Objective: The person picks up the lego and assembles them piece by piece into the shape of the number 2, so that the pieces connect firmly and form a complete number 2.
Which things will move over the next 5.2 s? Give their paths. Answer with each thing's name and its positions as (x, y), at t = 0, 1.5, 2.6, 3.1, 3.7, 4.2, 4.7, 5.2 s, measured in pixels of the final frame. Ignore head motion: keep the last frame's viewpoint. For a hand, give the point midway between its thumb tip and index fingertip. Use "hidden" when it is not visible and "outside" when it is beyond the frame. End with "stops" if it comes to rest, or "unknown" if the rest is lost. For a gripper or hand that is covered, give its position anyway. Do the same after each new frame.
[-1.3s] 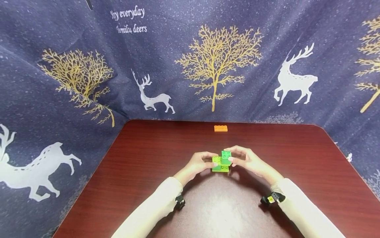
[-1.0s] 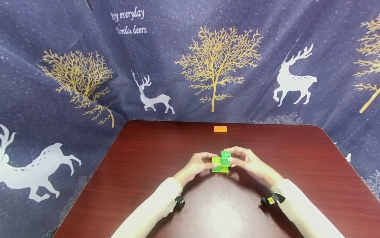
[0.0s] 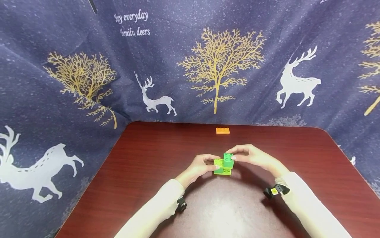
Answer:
right hand: (229, 156) (230, 125) (224, 131) (223, 134) (224, 133) (228, 132) stops

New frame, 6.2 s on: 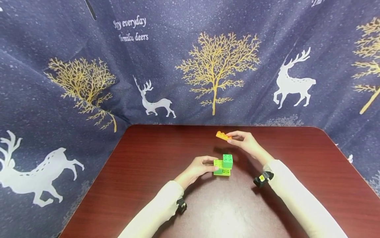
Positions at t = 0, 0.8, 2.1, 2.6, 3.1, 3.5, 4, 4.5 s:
orange flat lego brick: (223, 136) (224, 144) (223, 155) stops
right hand: (227, 138) (229, 147) (228, 158) (228, 158) stops

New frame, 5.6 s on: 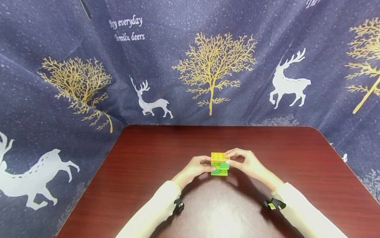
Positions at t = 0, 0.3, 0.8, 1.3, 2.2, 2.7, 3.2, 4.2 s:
green square lego brick: (224, 165) (224, 165) (224, 165) (225, 164) (224, 161) (224, 158) (224, 156) (222, 154)
orange flat lego brick: (220, 157) (220, 157) (220, 157) (220, 157) (220, 152) (219, 149) (219, 148) (217, 147)
right hand: (226, 161) (226, 160) (229, 158) (229, 159) (229, 154) (227, 151) (227, 149) (226, 148)

